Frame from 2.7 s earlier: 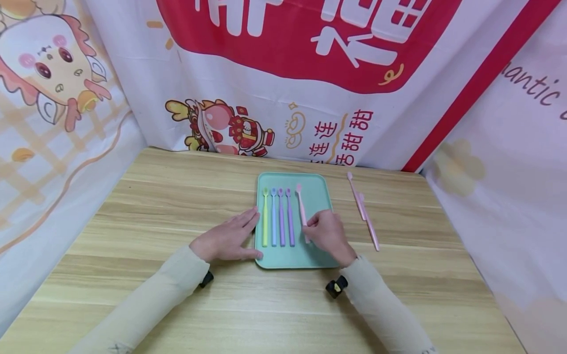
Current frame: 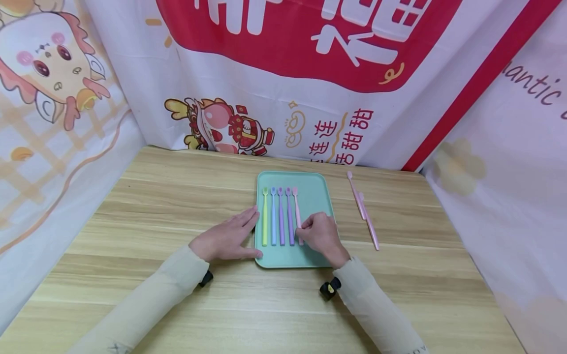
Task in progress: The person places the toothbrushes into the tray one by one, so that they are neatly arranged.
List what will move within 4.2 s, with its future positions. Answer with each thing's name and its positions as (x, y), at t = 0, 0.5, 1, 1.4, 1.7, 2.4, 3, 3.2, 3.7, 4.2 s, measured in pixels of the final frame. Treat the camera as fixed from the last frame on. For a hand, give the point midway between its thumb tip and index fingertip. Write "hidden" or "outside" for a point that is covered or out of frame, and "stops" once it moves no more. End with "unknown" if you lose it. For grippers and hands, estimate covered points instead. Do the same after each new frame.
right hand: (295, 232) (294, 232) (295, 230) (307, 222) (323, 215) (358, 215) (367, 221) (367, 225) (365, 230) (366, 230)

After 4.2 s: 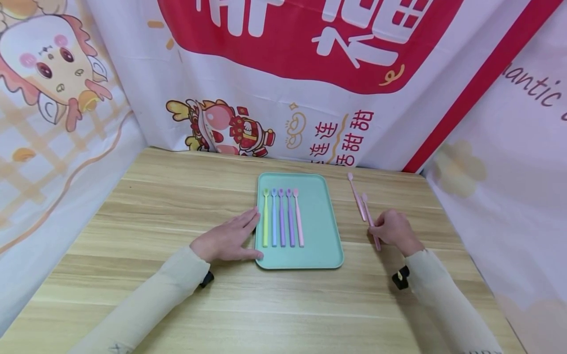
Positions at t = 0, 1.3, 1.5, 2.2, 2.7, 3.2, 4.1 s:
pink toothbrush: (371, 222) (370, 212) (366, 211) (348, 212) (335, 214) (326, 216) (310, 216)
right hand: (366, 231) (366, 222) (363, 221) (347, 222) (334, 225) (323, 226) (306, 223)

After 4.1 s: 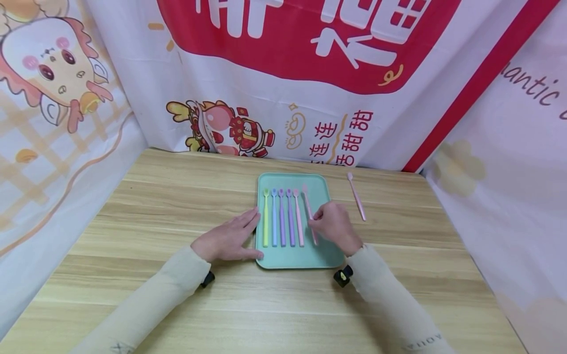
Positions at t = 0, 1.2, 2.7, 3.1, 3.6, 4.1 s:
right hand: (306, 223) (302, 225) (305, 223) (316, 218) (341, 210) (351, 204)

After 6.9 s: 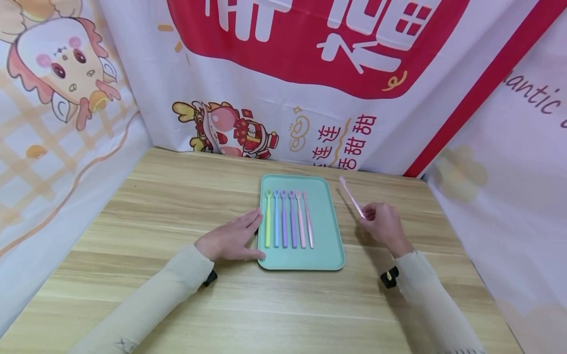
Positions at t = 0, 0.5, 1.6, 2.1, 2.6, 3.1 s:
pink toothbrush: (356, 206) (349, 210) (331, 215) (324, 217) (321, 218) (318, 217)
right hand: (356, 216) (350, 221) (329, 226) (323, 228) (320, 229) (317, 230)

